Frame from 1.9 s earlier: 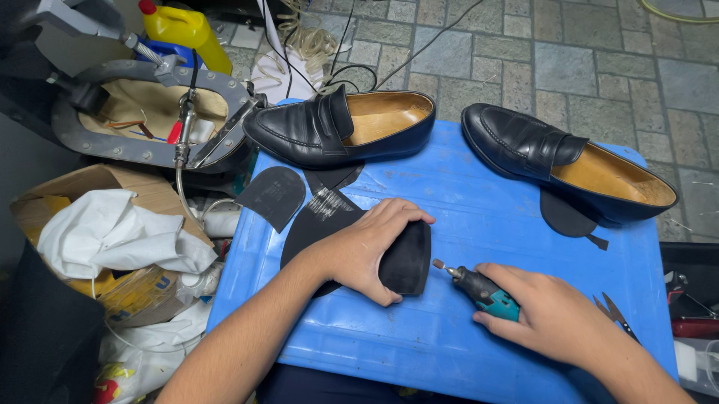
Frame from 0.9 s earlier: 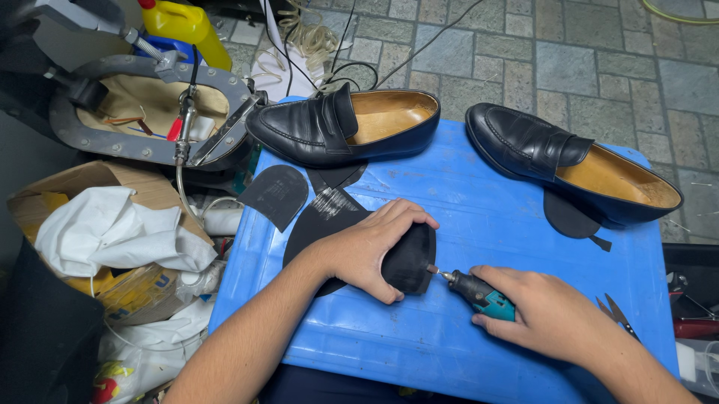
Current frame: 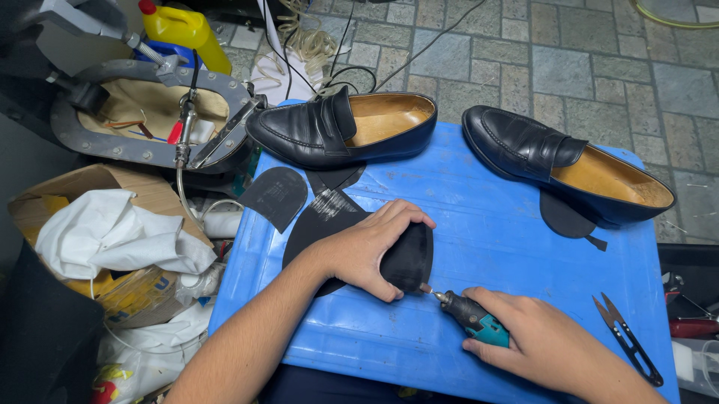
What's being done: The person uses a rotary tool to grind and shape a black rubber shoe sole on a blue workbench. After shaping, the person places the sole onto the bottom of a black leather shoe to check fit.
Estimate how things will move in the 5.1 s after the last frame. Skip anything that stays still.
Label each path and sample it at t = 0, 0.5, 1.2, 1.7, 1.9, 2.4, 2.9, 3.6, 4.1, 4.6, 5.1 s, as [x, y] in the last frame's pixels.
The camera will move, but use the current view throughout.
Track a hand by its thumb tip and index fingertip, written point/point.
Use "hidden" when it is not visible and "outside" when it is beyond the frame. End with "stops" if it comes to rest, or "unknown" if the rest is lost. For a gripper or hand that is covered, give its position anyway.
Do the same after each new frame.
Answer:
teal and black rotary tool: [483, 325] [492, 300] [484, 323] [482, 327] [482, 327] [484, 324] [489, 323] [484, 324] [484, 324] [500, 318] [504, 313]
black rubber half sole: [399, 256] [399, 256] [399, 256] [400, 256] [400, 256] [401, 255] [401, 257] [401, 258] [401, 256] [361, 231] [380, 227]
left hand: [393, 299]/[431, 224] [391, 299]/[432, 226] [392, 299]/[432, 225] [395, 298]/[432, 225] [396, 299]/[432, 225] [398, 298]/[434, 225] [394, 300]/[434, 224] [393, 300]/[431, 226] [399, 299]/[433, 226] [406, 288]/[407, 261] [423, 269]/[419, 264]
right hand: [463, 349]/[457, 305] [469, 320]/[471, 275] [466, 345]/[463, 301] [464, 349]/[464, 310] [462, 348]/[462, 310] [462, 346]/[461, 306] [466, 347]/[458, 301] [467, 349]/[457, 307] [466, 348]/[457, 306] [476, 339]/[470, 298] [477, 330]/[473, 298]

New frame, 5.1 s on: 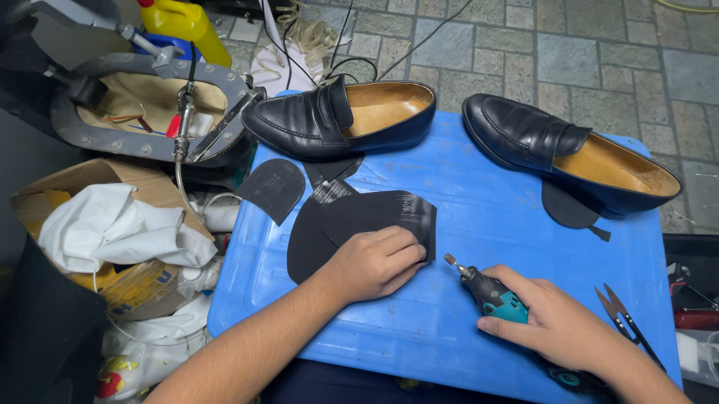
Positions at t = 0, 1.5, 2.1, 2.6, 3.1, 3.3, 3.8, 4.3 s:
teal and black rotary tool: [506, 307] [484, 305] stops
left hand: [423, 263]/[419, 258] [413, 275]/[397, 268] stops
right hand: [478, 324]/[474, 292] [456, 328]/[452, 286] stops

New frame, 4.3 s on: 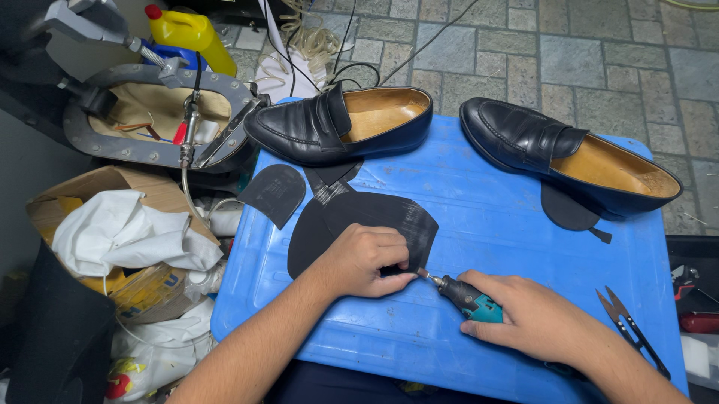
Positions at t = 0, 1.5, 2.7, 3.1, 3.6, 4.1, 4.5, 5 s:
black rubber half sole: [383, 221] [396, 262] stops
left hand: [413, 276]/[396, 268] [425, 217]/[419, 213] [424, 209]/[413, 219] [424, 208]/[413, 219] [424, 210]/[414, 218] [424, 211]/[415, 218] [425, 211]/[415, 218] [427, 213]/[420, 219]
right hand: [456, 333]/[452, 289] [463, 332]/[459, 286] [459, 326]/[454, 283] [468, 335]/[457, 294] [461, 333]/[454, 291] [460, 336]/[449, 295] [458, 336]/[448, 290] [466, 315]/[465, 268]

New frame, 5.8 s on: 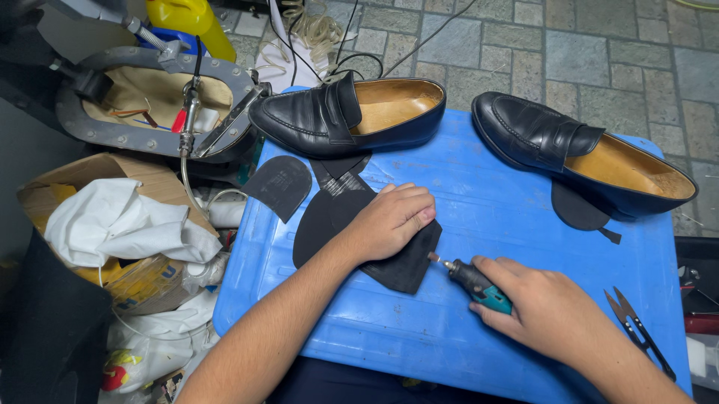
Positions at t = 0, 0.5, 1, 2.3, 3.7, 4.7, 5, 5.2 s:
teal and black rotary tool: [492, 296] [488, 298] [482, 304] [485, 299] [473, 331] [478, 321] [483, 303] [488, 299]
right hand: [472, 312]/[470, 260] [468, 314]/[464, 264] [463, 319]/[457, 274] [467, 314]/[463, 267] [462, 347]/[447, 299] [461, 337]/[454, 290] [465, 318]/[461, 270] [468, 313]/[466, 261]

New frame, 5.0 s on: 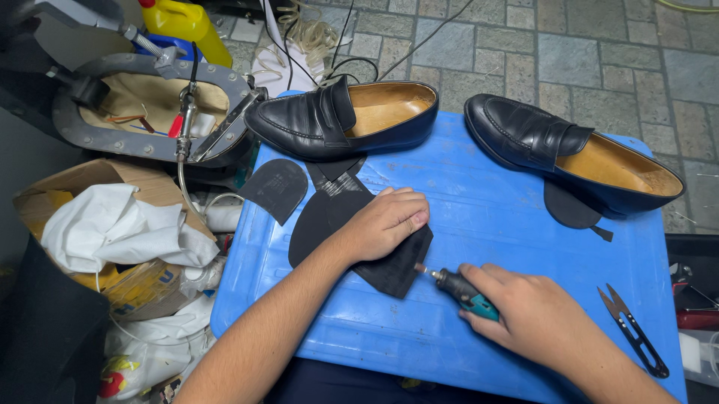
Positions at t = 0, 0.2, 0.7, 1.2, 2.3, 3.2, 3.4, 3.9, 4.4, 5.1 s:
teal and black rotary tool: [479, 303] [483, 299] [469, 321] [494, 285] [481, 295] [504, 263] [505, 253] [514, 253] [513, 253] [545, 277]
black rubber half sole: [392, 265] [391, 267] [391, 266] [393, 266] [393, 267] [379, 236] [379, 236] [393, 232] [419, 249] [436, 275]
black rubber half sole: [311, 227] [311, 227] [311, 227] [311, 227] [311, 227] [311, 227] [311, 227] [311, 227] [311, 227] [356, 243]
left hand: [427, 217]/[416, 226] [425, 219]/[417, 227] [426, 220]/[417, 226] [429, 222]/[422, 227] [430, 224]/[424, 229] [506, 339]/[485, 248] [502, 337]/[487, 245] [415, 250]/[424, 193] [399, 215]/[395, 201] [372, 217]/[365, 183]
right hand: [461, 318]/[456, 270] [463, 312]/[461, 262] [454, 335]/[443, 289] [471, 297]/[479, 246] [463, 310]/[463, 259] [492, 217]/[489, 207] [500, 207]/[495, 202] [487, 259]/[513, 215] [493, 265]/[513, 215] [459, 232]/[460, 220]

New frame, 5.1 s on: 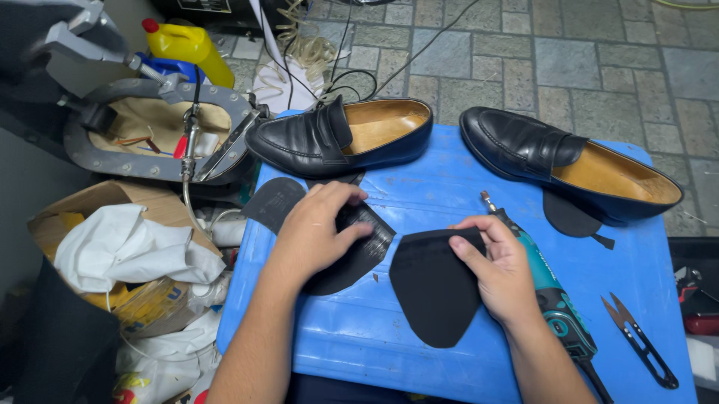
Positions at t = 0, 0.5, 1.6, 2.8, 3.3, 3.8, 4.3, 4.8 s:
black rubber half sole: [436, 284] [426, 294] [438, 277] [428, 274] [425, 275] [430, 287] [441, 245] [441, 247]
black rubber half sole: [354, 256] [384, 250] [426, 280] [419, 268] [417, 269] [423, 283] [439, 232] [437, 235]
left hand: [370, 229]/[362, 196] [399, 230]/[392, 204] [437, 273]/[453, 259] [429, 241]/[415, 208] [430, 244]/[414, 217] [435, 256]/[418, 241] [438, 285]/[441, 275] [445, 286]/[443, 267]
right hand: [455, 241]/[457, 229] [452, 253]/[455, 244] [457, 272]/[466, 247] [451, 255]/[477, 206] [445, 254]/[468, 213] [454, 259]/[470, 243] [453, 277]/[473, 273] [453, 277]/[459, 266]

